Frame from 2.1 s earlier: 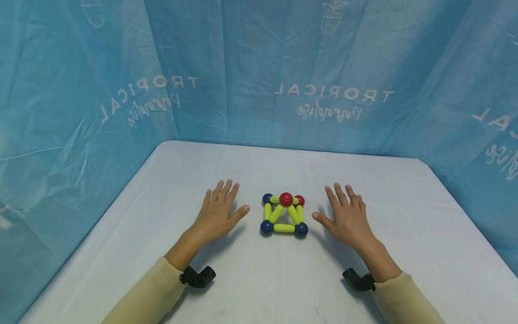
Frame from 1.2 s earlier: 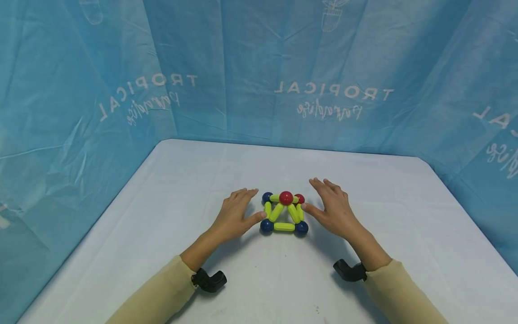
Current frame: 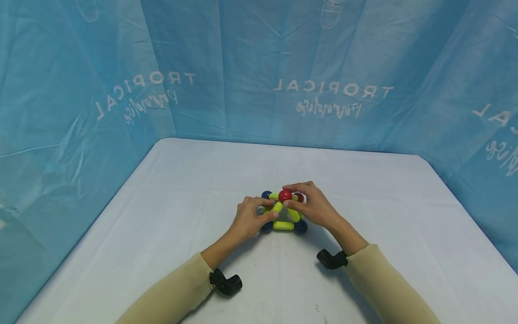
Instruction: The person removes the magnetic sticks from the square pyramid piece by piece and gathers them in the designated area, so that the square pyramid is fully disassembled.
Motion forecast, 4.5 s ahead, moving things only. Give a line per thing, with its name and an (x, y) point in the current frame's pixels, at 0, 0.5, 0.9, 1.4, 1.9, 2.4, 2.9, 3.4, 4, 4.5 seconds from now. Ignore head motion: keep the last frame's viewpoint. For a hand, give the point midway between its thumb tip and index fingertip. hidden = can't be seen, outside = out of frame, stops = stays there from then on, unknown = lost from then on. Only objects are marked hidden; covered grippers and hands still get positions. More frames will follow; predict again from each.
magnetic stick-and-ball pyramid frame: (283, 213) (284, 213) (284, 213) (284, 213) (286, 214) (287, 217) (288, 218) stops
lime-green magnetic stick: (274, 196) (274, 196) (274, 196) (276, 195) (278, 197) (277, 202) (278, 202) (277, 202) (277, 210) (276, 209)
lime-green magnetic stick: (275, 211) (275, 210) (275, 211) (274, 210) (271, 215) (277, 222) (277, 224) (277, 224) (295, 229) (296, 230)
left hand: (271, 208) (273, 210) (273, 212) (271, 211) (267, 215) (273, 223) (267, 203) (275, 202) (273, 210) (276, 210)

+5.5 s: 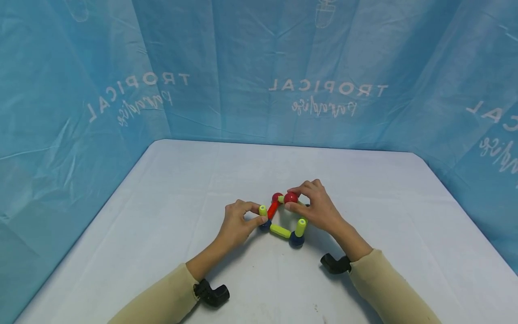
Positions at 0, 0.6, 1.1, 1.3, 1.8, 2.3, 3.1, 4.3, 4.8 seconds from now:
magnetic stick-and-ball pyramid frame: (287, 221) (290, 222) (291, 222) (291, 222) (292, 222) (292, 222) (281, 224) (261, 216) (258, 219)
red magnetic ball: (291, 199) (293, 189) (293, 188) (294, 188) (294, 189) (293, 189) (304, 186) (310, 206) (307, 208)
lime-green magnetic stick: (282, 199) (282, 198) (283, 198) (283, 198) (283, 199) (283, 199) (267, 195) (247, 187) (242, 188)
lime-green magnetic stick: (263, 213) (273, 225) (274, 226) (274, 226) (274, 226) (274, 226) (261, 228) (239, 218) (237, 223)
lime-green magnetic stick: (300, 228) (312, 226) (313, 226) (313, 226) (313, 226) (313, 226) (301, 230) (277, 221) (273, 222)
left hand: (260, 215) (270, 227) (263, 209) (266, 200) (279, 198) (279, 200) (262, 197) (243, 186) (268, 172)
right hand: (281, 199) (283, 190) (283, 188) (283, 188) (283, 188) (283, 189) (295, 185) (303, 206) (299, 207)

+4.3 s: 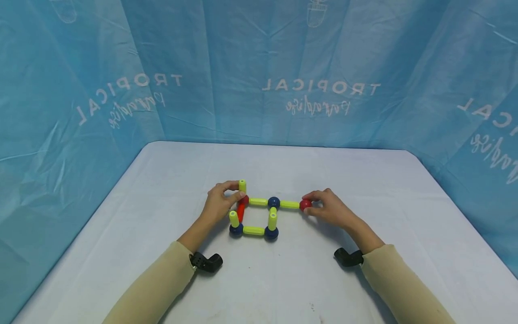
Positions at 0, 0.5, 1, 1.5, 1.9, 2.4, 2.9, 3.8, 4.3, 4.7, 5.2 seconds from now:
magnetic stick-and-ball pyramid frame: (256, 217) (253, 219) (247, 221) (242, 222) (241, 222) (237, 222) (240, 222) (240, 220) (240, 220) (239, 221) (259, 224)
red magnetic ball: (305, 205) (302, 207) (296, 209) (291, 208) (289, 208) (305, 202) (300, 176) stops
lime-green magnetic stick: (242, 188) (237, 189) (232, 190) (226, 192) (225, 192) (220, 193) (223, 193) (224, 191) (224, 191) (224, 192) (243, 196)
lime-green magnetic stick: (234, 219) (232, 224) (220, 220) (216, 222) (214, 223) (210, 223) (212, 223) (214, 223) (215, 224) (215, 224) (237, 229)
lime-green magnetic stick: (272, 221) (268, 222) (261, 224) (256, 224) (254, 225) (252, 224) (254, 224) (256, 225) (256, 225) (256, 225) (278, 229)
left hand: (237, 187) (262, 172) (275, 193) (271, 205) (270, 207) (266, 205) (268, 204) (260, 174) (222, 182) (223, 189) (242, 195)
right hand: (298, 205) (294, 207) (287, 208) (283, 209) (281, 209) (297, 201) (293, 177) (289, 173) (253, 196) (239, 204) (258, 209)

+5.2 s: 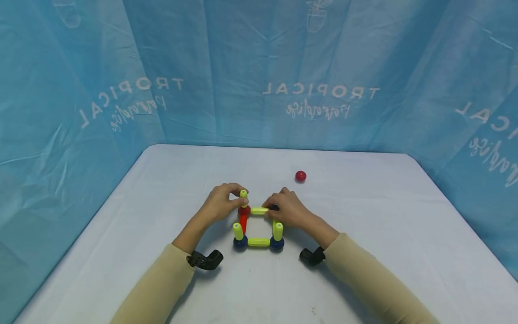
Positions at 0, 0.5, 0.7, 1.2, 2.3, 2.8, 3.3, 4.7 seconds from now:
magnetic stick-and-ball pyramid frame: (259, 227) (291, 233) (295, 234) (295, 234) (309, 241) stops
lime-green magnetic stick: (244, 198) (276, 203) (275, 204) (263, 214) (274, 218) (263, 211) (253, 185) (263, 180)
lime-green magnetic stick: (238, 231) (273, 237) (277, 238) (278, 238) (289, 244) stops
lime-green magnetic stick: (278, 231) (314, 239) (319, 240) (319, 240) (332, 249) stops
left hand: (242, 197) (273, 202) (272, 203) (259, 213) (271, 217) (259, 210) (250, 184) (253, 189)
right hand: (259, 212) (287, 217) (292, 218) (292, 218) (284, 218) stops

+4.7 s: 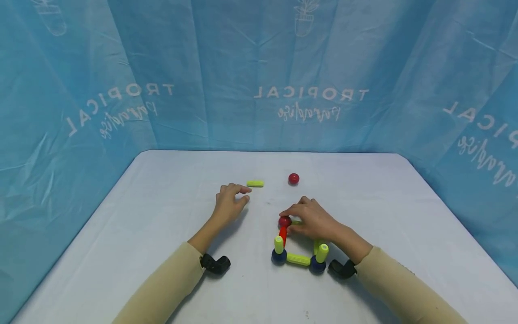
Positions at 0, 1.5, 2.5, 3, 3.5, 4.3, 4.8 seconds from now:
magnetic stick-and-ball pyramid frame: (300, 244) (290, 246) (286, 248) (292, 248) (296, 251) stops
lime-green magnetic stick: (278, 245) (267, 221) (266, 217) (257, 224) (261, 229) (261, 228) (244, 199)
lime-green magnetic stick: (321, 253) (280, 259) (269, 255) (277, 256) stops
left hand: (245, 193) (263, 222) (265, 216) (254, 222) (258, 228) (258, 227) (241, 198)
right hand: (278, 224) (284, 227) (281, 232) (285, 231) (274, 228) stops

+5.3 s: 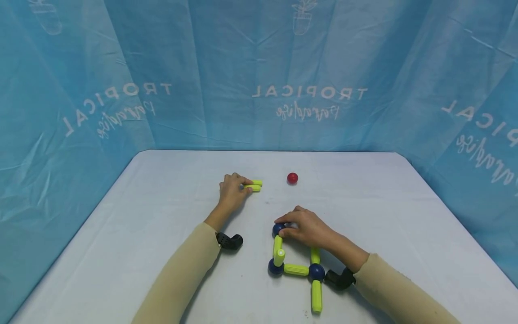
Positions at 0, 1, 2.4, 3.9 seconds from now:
lime-green magnetic stick: (279, 257) (271, 241) (262, 222) (247, 225)
left hand: (247, 186) (242, 187) (261, 222) (246, 224)

